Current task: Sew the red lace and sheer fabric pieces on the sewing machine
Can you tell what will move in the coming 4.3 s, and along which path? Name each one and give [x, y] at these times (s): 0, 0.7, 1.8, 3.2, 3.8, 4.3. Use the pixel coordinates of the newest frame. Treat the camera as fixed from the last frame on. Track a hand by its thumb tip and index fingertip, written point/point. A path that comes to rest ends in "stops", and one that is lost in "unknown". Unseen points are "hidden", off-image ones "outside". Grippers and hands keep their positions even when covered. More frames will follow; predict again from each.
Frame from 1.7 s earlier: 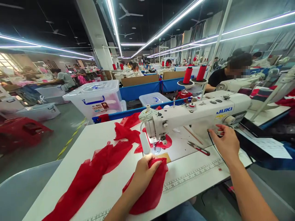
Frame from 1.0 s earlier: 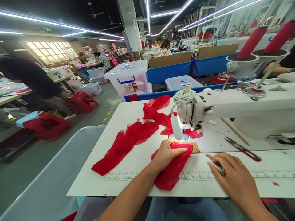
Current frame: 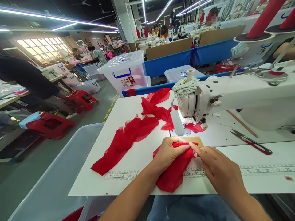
left hand: [191, 146]/[191, 148] [190, 146]/[189, 150] [193, 146]/[189, 150] [192, 146]/[190, 150] [190, 146]/[188, 151] [191, 146]/[187, 154]
right hand: [208, 157]/[190, 145] [204, 157]/[189, 144] [200, 155]/[187, 146] [203, 158]/[189, 145] [198, 155]/[187, 147] [202, 157]/[187, 146]

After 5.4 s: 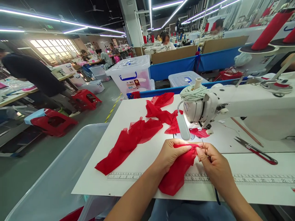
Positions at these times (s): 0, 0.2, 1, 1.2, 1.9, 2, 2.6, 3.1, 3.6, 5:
red sheer fabric piece: [177, 171] [177, 172] [176, 172] [176, 172] [177, 174] [177, 174] [176, 174] [177, 173] [177, 173] [172, 168]
wooden-handled awl with dark strap: [208, 160] hidden hidden hidden hidden hidden [208, 173] [207, 165] hidden [202, 169]
left hand: [195, 147]/[192, 148] [195, 146]/[192, 148] [195, 147]/[192, 148] [195, 147]/[192, 148] [195, 147]/[195, 151] [194, 147]/[194, 151] [195, 148]/[193, 153] [194, 147]/[190, 148] [194, 147]/[191, 149] [188, 157]/[196, 161]
right hand: [199, 149]/[196, 148] [204, 158]/[193, 148] [206, 159]/[195, 152] [203, 158]/[192, 149] [204, 159]/[192, 150] [204, 159]/[192, 151] [196, 155]/[192, 150] [200, 156]/[192, 150] [202, 158]/[191, 148] [198, 162]/[191, 161]

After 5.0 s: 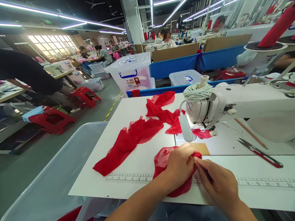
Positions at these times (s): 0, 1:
wooden-handled awl with dark strap: [206, 172] [205, 178]
left hand: [190, 159]/[198, 163] [196, 164]/[196, 169]
right hand: [201, 165]/[194, 163] [198, 169]/[195, 169]

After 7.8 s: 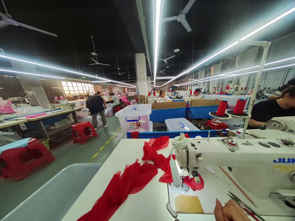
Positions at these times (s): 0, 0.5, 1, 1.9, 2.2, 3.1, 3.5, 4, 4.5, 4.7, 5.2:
wooden-handled awl with dark strap: hidden [232, 215] [235, 219] [220, 218] outside outside outside outside outside outside outside

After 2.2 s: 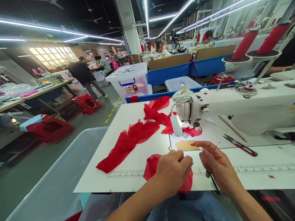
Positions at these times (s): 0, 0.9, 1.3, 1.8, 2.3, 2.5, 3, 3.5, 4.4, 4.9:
red sheer fabric piece: [159, 171] [188, 176] [190, 174] [193, 174] [190, 176] [192, 175] [193, 171] [185, 168] [191, 169] [189, 164]
wooden-handled awl with dark strap: [211, 166] [208, 173] [208, 175] [215, 174] [209, 177] [213, 176] [222, 168] [219, 168] [228, 166] [230, 162]
left hand: [188, 161]/[186, 166] [192, 163]/[186, 159] [190, 161]/[185, 166] [187, 167]/[183, 178] [191, 166]/[183, 164] [192, 163]/[189, 167] [185, 166]/[181, 172] [176, 157]/[173, 161] [183, 157]/[185, 162] [180, 163]/[177, 168]
right hand: [201, 150]/[196, 147] [214, 140]/[218, 162] [216, 141]/[221, 162] [219, 138]/[230, 156] [212, 139]/[221, 157] [216, 139]/[227, 158] [224, 138]/[238, 153] [225, 136]/[238, 153] [233, 135]/[247, 151] [233, 135]/[248, 150]

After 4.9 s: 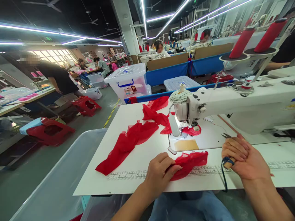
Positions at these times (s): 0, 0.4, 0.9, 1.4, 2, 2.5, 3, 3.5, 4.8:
red sheer fabric piece: [188, 164] [148, 165] [181, 165] [190, 174] [196, 172] [197, 170] [196, 170] [198, 170] [199, 171]
wooden-handled awl with dark strap: [230, 161] [256, 161] hidden hidden hidden hidden hidden hidden hidden
left hand: [178, 163]/[176, 168] [147, 147]/[148, 154] [175, 149]/[176, 157] [168, 143]/[169, 152] [183, 154]/[180, 144] [185, 150]/[180, 144] [176, 144]/[173, 148] [180, 142]/[175, 145] [182, 143]/[179, 145]
right hand: [233, 134]/[247, 149] [235, 142]/[235, 148] [191, 161]/[192, 162] [199, 155]/[200, 163] [193, 149]/[195, 155] [195, 147]/[198, 155] [196, 148]/[201, 159] [199, 143]/[200, 156] [205, 141]/[208, 144]

